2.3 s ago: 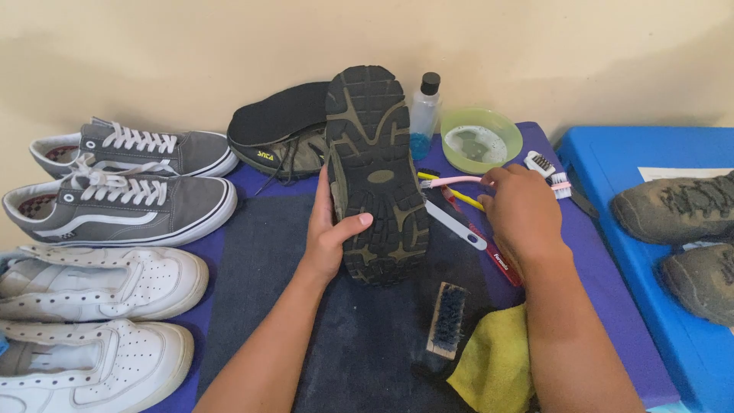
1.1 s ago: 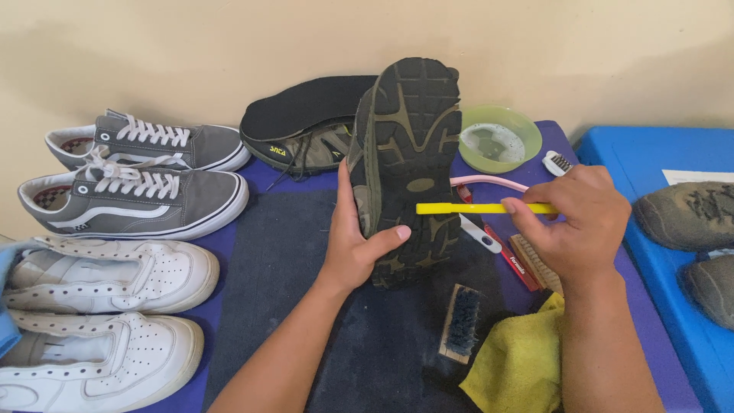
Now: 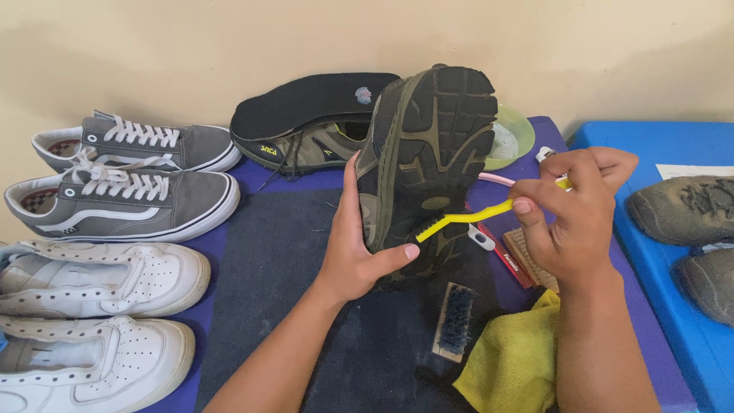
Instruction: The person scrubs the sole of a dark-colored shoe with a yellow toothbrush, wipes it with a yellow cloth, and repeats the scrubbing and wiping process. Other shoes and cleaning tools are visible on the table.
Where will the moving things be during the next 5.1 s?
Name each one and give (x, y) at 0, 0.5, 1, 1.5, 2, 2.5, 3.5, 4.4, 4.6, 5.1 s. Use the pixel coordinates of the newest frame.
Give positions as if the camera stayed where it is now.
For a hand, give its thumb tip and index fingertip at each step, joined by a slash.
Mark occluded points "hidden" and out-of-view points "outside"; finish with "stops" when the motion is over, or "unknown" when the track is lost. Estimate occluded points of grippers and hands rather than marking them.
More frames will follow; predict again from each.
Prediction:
dark olive hiking shoe: (422, 178) (431, 180) (431, 178) (433, 178) (432, 179) (422, 178) (431, 178) (434, 180) (427, 177) (390, 171)
yellow toothbrush with black bristles: (495, 210) (511, 214) (516, 215) (522, 214) (519, 216) (541, 204) (511, 219) (508, 219) (522, 211) (530, 187)
left hand: (415, 246)/(355, 153) (421, 249)/(363, 152) (419, 247)/(360, 153) (421, 249)/(362, 153) (420, 248)/(361, 154) (405, 243)/(355, 154) (414, 249)/(361, 154) (416, 251)/(364, 154) (410, 246)/(358, 155) (378, 219)/(347, 151)
right hand: (520, 194)/(513, 193) (497, 227)/(531, 193) (501, 222)/(542, 193) (508, 218)/(550, 191) (496, 227)/(543, 200) (527, 208)/(565, 188) (486, 231)/(530, 208) (477, 225)/(528, 213) (505, 222)/(541, 193) (539, 162)/(560, 202)

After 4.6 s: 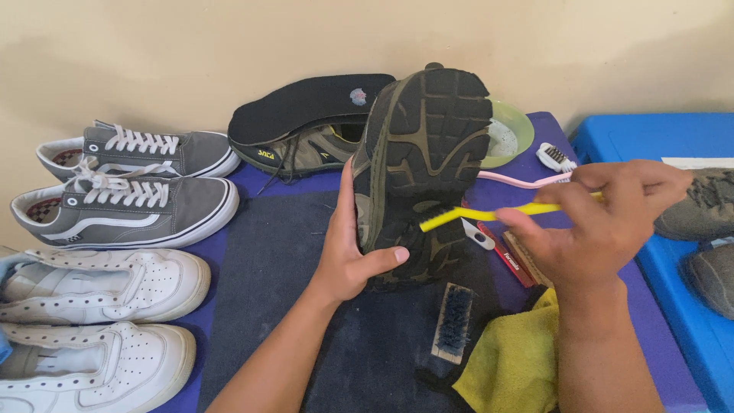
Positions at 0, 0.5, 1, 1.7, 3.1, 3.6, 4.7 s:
dark olive hiking shoe: (420, 178) (384, 172) (384, 172) (383, 172) (390, 173) (407, 172) (438, 174)
yellow toothbrush with black bristles: (514, 211) (527, 185) (509, 204) (523, 220) stops
yellow and gray cloth: (512, 358) (512, 358) (512, 358) (512, 358) (515, 365) (498, 337) (486, 335)
left hand: (404, 248)/(351, 158) (373, 221)/(341, 153) (373, 220)/(342, 153) (371, 219)/(341, 154) (381, 226)/(338, 156) (403, 236)/(342, 158) (423, 258)/(366, 157)
right hand: (500, 222)/(537, 191) (538, 159)/(561, 199) (517, 202)/(557, 230) (494, 316)/(472, 288) (489, 312)/(474, 331) (436, 270)/(442, 276) (441, 268)/(435, 261)

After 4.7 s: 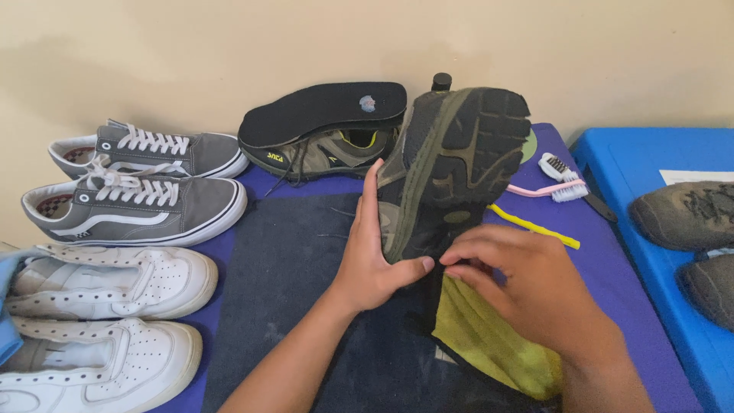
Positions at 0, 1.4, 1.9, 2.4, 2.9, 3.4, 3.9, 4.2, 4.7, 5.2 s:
dark olive hiking shoe: (447, 180) (441, 182) (437, 184) (410, 178) (401, 180) (405, 178) (400, 181) (392, 186) (401, 194) (399, 188)
yellow and gray cloth: (493, 336) (455, 318) (451, 316) (450, 312) (471, 283) (473, 279) (476, 269) (520, 267) (640, 332) (433, 193)
left hand: (431, 261)/(377, 162) (403, 254)/(363, 161) (402, 257)/(362, 160) (397, 241)/(347, 160) (405, 229)/(348, 149) (400, 231)/(347, 155) (406, 231)/(348, 151) (388, 236)/(355, 150) (369, 245)/(363, 166) (386, 249)/(364, 161)
right hand: (449, 271)/(443, 264) (426, 249)/(459, 201) (432, 235)/(458, 184) (422, 235)/(431, 207) (504, 205)/(504, 194) (474, 222)/(481, 204) (453, 210)/(466, 191) (586, 186)/(552, 188) (667, 292)/(653, 253) (431, 202)/(404, 183)

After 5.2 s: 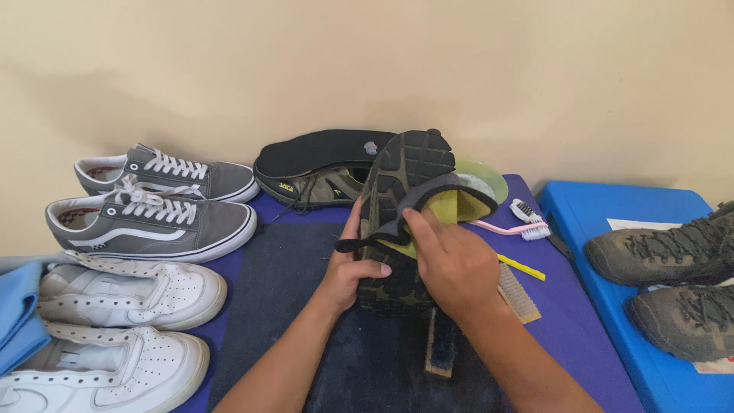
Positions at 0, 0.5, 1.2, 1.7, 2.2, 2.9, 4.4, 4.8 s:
dark olive hiking shoe: (399, 218) (398, 220) (421, 249) (472, 171) (337, 197) (341, 213) (345, 212) (348, 213)
yellow toothbrush with black bristles: (510, 263) (510, 263) (510, 263) (510, 263) (510, 263) (481, 247) (517, 205) (518, 212)
yellow and gray cloth: (436, 218) (629, 352) (506, 313) stops
left hand: (387, 270)/(369, 194) (377, 263)/(364, 194) (376, 293)/(397, 200) (444, 315)/(418, 300) (337, 216)/(352, 196) (350, 231)/(359, 216) (358, 228)/(366, 221) (359, 232)/(365, 222)
right hand: (427, 230)/(406, 213) (696, 300)/(693, 277) (432, 249)/(457, 169) (538, 183)/(568, 156) (398, 247)/(425, 217) (492, 257)/(491, 251) (526, 211)/(518, 186) (512, 203)/(507, 184)

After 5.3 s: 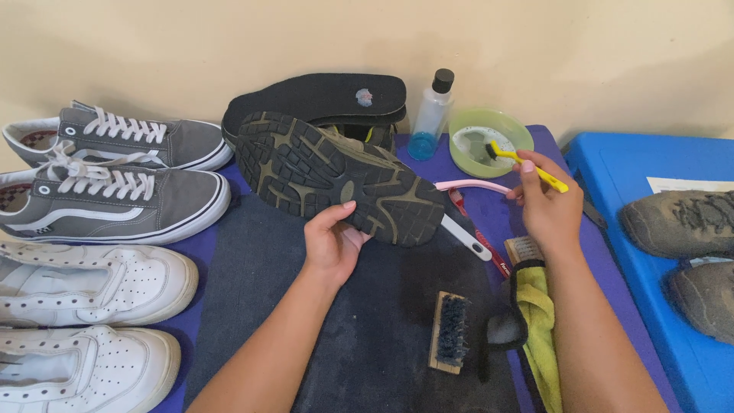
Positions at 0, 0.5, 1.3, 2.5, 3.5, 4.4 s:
yellow toothbrush with black bristles: (530, 166) (547, 160) (512, 228) (452, 260) (452, 254) (459, 289)
right hand: (529, 164)/(520, 155) (553, 158)/(541, 145) (497, 223)/(495, 213) (432, 253)/(438, 254) (435, 248)/(441, 254) (425, 275)/(438, 289)

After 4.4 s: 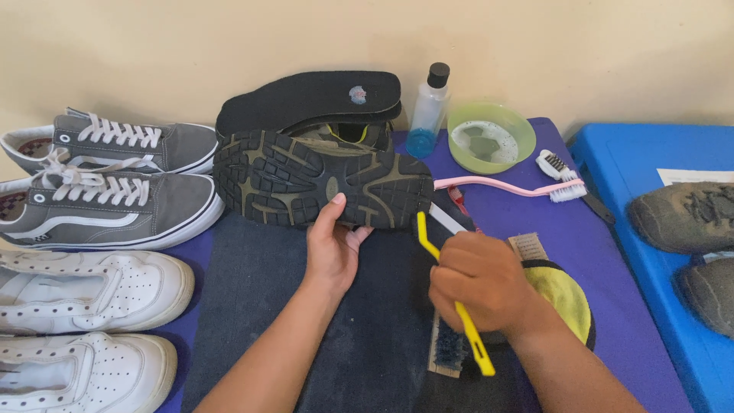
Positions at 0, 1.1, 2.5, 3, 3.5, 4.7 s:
yellow toothbrush with black bristles: (452, 293) (452, 283) (507, 200) (502, 199) (502, 175) (481, 182)
left hand: (342, 197)/(354, 191) (342, 195)/(351, 190) (338, 195)/(351, 189) (339, 195)/(353, 190) (346, 196)/(356, 191) (369, 202)/(346, 194)
right hand: (420, 277)/(434, 291) (423, 263)/(434, 284) (500, 201)/(467, 180) (469, 210)/(464, 195) (485, 184)/(467, 189) (465, 200)/(454, 206)

